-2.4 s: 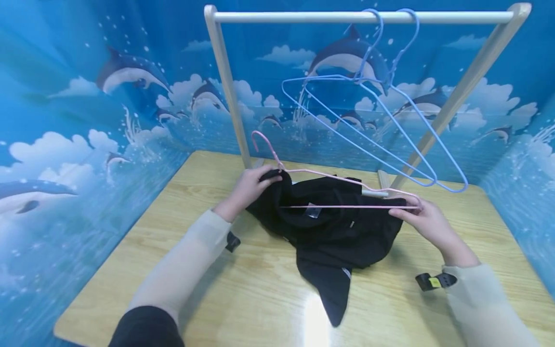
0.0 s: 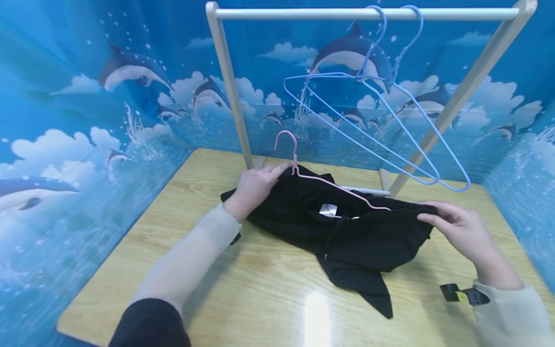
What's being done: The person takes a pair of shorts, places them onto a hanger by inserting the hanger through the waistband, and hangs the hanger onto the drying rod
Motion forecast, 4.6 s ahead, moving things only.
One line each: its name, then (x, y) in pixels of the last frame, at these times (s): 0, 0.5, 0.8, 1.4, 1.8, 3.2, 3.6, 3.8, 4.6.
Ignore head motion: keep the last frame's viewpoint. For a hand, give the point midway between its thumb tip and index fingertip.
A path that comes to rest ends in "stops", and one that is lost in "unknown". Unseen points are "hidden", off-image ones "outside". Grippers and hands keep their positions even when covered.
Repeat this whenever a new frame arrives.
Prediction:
black shorts: (338, 235) (333, 242) (334, 242) (335, 245) (336, 244) (351, 238) stops
pink hanger: (299, 192) (313, 197) (314, 196) (322, 200) (327, 198) (353, 190) (360, 190) stops
left hand: (286, 169) (301, 175) (301, 174) (310, 178) (317, 179) (288, 173) (274, 174) (265, 172) (260, 155)
right hand: (417, 211) (393, 208) (387, 205) (361, 199) (356, 194) (381, 183) (391, 182) (395, 181) (396, 183)

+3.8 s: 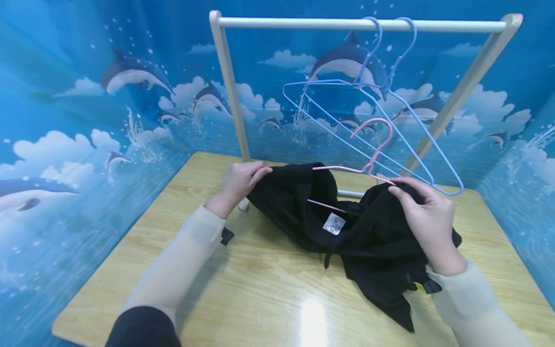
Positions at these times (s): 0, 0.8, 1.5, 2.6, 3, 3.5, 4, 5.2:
black shorts: (352, 239) (349, 238) (345, 243) (346, 228) (346, 227) (343, 232) (340, 241) (339, 231)
pink hanger: (361, 193) (360, 192) (344, 196) (308, 167) (305, 165) (305, 167) (310, 175) (311, 163)
left hand: (264, 175) (259, 158) (294, 179) (262, 159) (259, 155) (259, 159) (263, 161) (269, 148)
right hand: (391, 184) (392, 187) (376, 193) (418, 210) (419, 211) (419, 212) (389, 207) (398, 198)

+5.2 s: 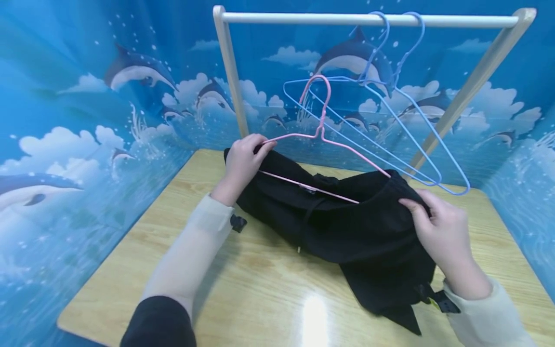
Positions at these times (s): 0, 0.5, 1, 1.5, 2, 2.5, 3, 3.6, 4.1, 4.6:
black shorts: (343, 230) (344, 226) (348, 210) (353, 210) (363, 201) (358, 189) (354, 190) (345, 197) (343, 197) hidden
pink hanger: (315, 161) (315, 153) (329, 122) (331, 121) (338, 105) (335, 87) (330, 95) (326, 108) (324, 108) hidden
left hand: (272, 145) (270, 135) (258, 115) (261, 106) (273, 88) (275, 75) (274, 82) (272, 92) (270, 91) unknown
right hand: (402, 197) (406, 187) (419, 169) (429, 164) (441, 146) (432, 123) (419, 129) (408, 144) (401, 147) unknown

